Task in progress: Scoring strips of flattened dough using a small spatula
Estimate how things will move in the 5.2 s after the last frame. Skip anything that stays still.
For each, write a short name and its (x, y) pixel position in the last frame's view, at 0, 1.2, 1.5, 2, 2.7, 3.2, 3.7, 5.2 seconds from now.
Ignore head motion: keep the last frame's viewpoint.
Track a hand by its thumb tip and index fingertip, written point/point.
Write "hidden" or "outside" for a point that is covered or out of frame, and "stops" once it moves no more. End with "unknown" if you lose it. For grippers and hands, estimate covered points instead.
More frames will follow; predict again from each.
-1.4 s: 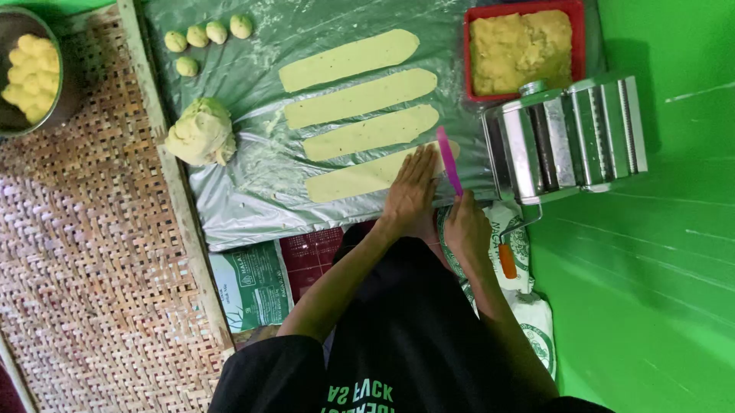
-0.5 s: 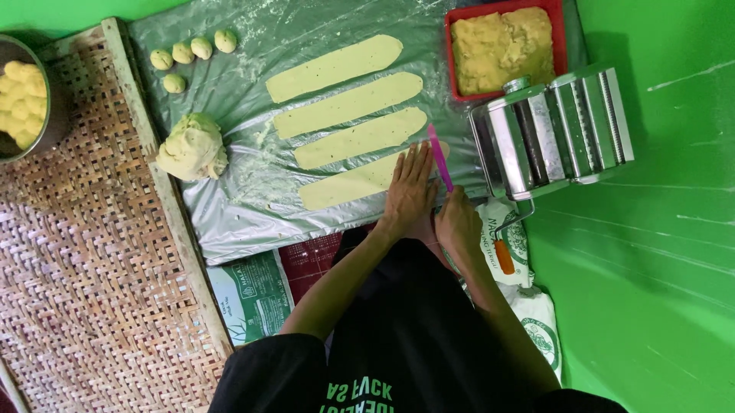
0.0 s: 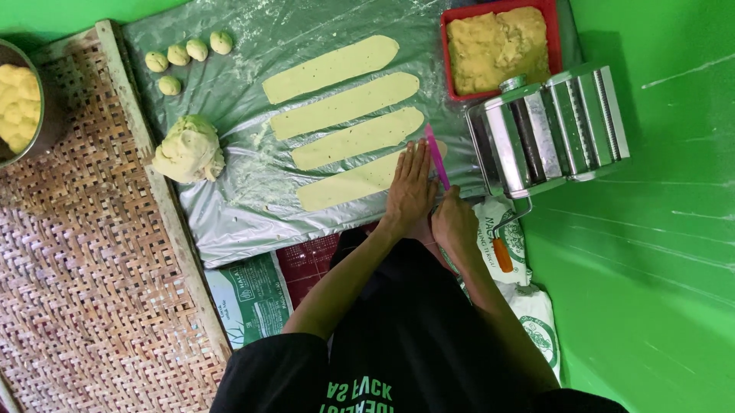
small pink plastic spatula: (438, 159) (439, 160) (439, 162) (441, 156) (447, 174) (442, 153) (446, 177) (435, 175)
left hand: (438, 177)/(431, 146) (439, 178)/(433, 146) (435, 178)/(430, 145) (424, 177)/(425, 148) (423, 179)/(422, 153) (424, 179)/(420, 153) (422, 178)/(418, 152) (430, 175)/(421, 150)
right hand: (445, 198)/(447, 197) (443, 199)/(447, 195) (442, 201)/(448, 196) (444, 198)/(449, 192) (451, 215)/(454, 213) (446, 196)/(451, 189) (452, 213)/(454, 220) (441, 212)/(446, 209)

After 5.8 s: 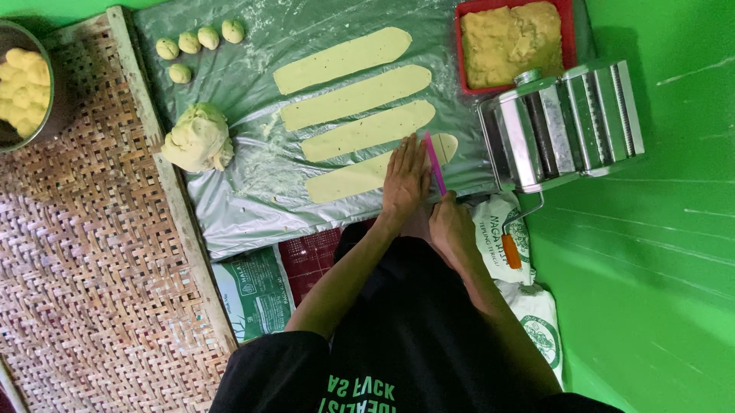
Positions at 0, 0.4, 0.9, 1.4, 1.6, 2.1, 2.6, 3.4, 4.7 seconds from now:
small pink plastic spatula: (436, 168) (437, 163) (434, 158) (435, 165) (433, 158) (431, 152) (432, 161) (443, 161) (439, 150)
right hand: (439, 203)/(445, 200) (440, 201)/(446, 197) (440, 196)/(444, 195) (440, 201)/(445, 197) (438, 195)/(443, 193) (434, 191)/(442, 187) (437, 197)/(442, 196) (445, 198)/(449, 197) (445, 185)/(451, 180)

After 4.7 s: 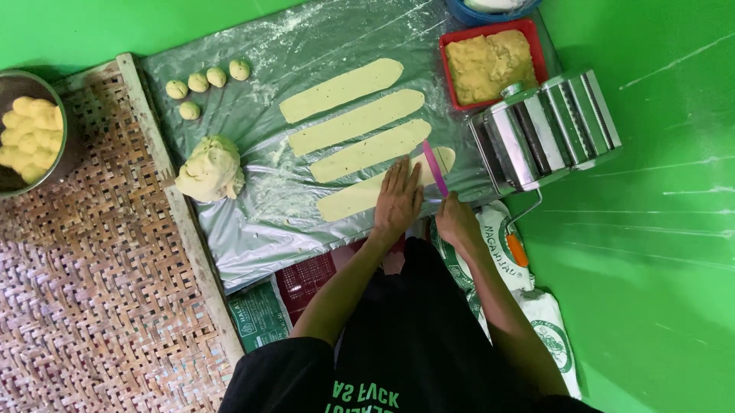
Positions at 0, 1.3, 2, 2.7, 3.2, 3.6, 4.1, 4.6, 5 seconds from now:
small pink plastic spatula: (435, 170) (425, 181) (427, 184) (426, 187) (425, 184) (427, 184) (426, 185) (430, 199) (435, 205)
right hand: (444, 202)/(448, 198) (435, 214)/(437, 211) (436, 216)/(438, 218) (436, 218)/(440, 214) (433, 216)/(437, 214) (434, 216)/(438, 213) (431, 219)/(434, 217) (433, 234)/(439, 231) (439, 241)/(443, 241)

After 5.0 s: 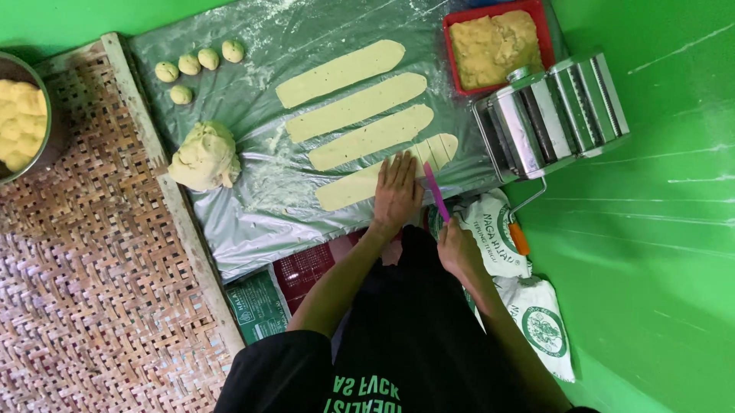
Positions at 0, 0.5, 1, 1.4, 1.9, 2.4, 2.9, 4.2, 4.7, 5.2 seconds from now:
small pink plastic spatula: (436, 193) (440, 202) (421, 170) (419, 171) (418, 173) (422, 170) stops
right hand: (441, 229)/(445, 229) (447, 236)/(448, 234) (428, 205)/(431, 207) (428, 205)/(429, 204) (427, 204)/(431, 201) (430, 205)/(433, 203) (428, 207)/(429, 210) (427, 201)/(432, 201) (426, 203)/(428, 205) (422, 198)/(427, 203)

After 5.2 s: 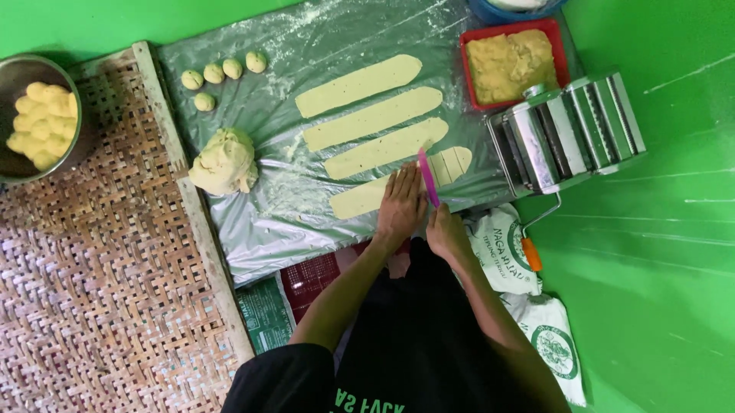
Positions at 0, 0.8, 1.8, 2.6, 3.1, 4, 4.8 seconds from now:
small pink plastic spatula: (430, 179) (431, 190) (434, 205) (435, 208) (417, 189) (418, 193) (419, 197)
left hand: (426, 191)/(422, 168) (425, 190)/(420, 168) (423, 195)/(420, 175) (416, 198)/(414, 173) (412, 195)/(407, 173) (412, 196)/(408, 174) (407, 197)/(402, 174)
right hand: (432, 211)/(436, 216) (433, 223)/(435, 227) (438, 237)/(440, 243) (433, 248)/(437, 251) (424, 221)/(427, 224) (421, 226)/(424, 232) (422, 229)/(424, 235)

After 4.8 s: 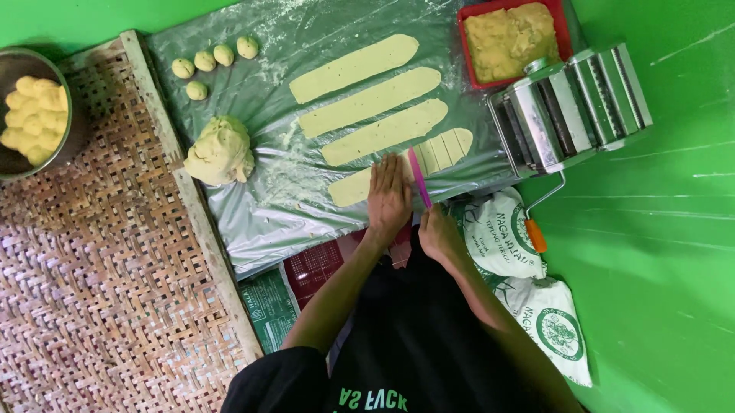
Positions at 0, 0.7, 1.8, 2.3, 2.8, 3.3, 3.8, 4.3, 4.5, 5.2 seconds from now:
small pink plastic spatula: (419, 179) (422, 186) (428, 193) (424, 186) (422, 168) (410, 170) (409, 171) (407, 172) (408, 174) (416, 168)
left hand: (407, 179)/(401, 157) (413, 185)/(406, 159) (383, 206)/(371, 180) (405, 180)/(403, 157) (413, 182)/(406, 156) (410, 183)/(400, 157) (409, 184)/(401, 156) (406, 184)/(400, 156) (408, 183)/(401, 155) (401, 184)/(393, 158)
right hand: (423, 212)/(426, 218) (425, 219)/(428, 224) (427, 228)/(430, 236) (427, 219)/(430, 227) (427, 202)/(429, 208) (415, 205)/(418, 212) (409, 210)/(414, 215) (411, 204)/(413, 209) (408, 210)/(412, 215) (416, 201)/(420, 205)

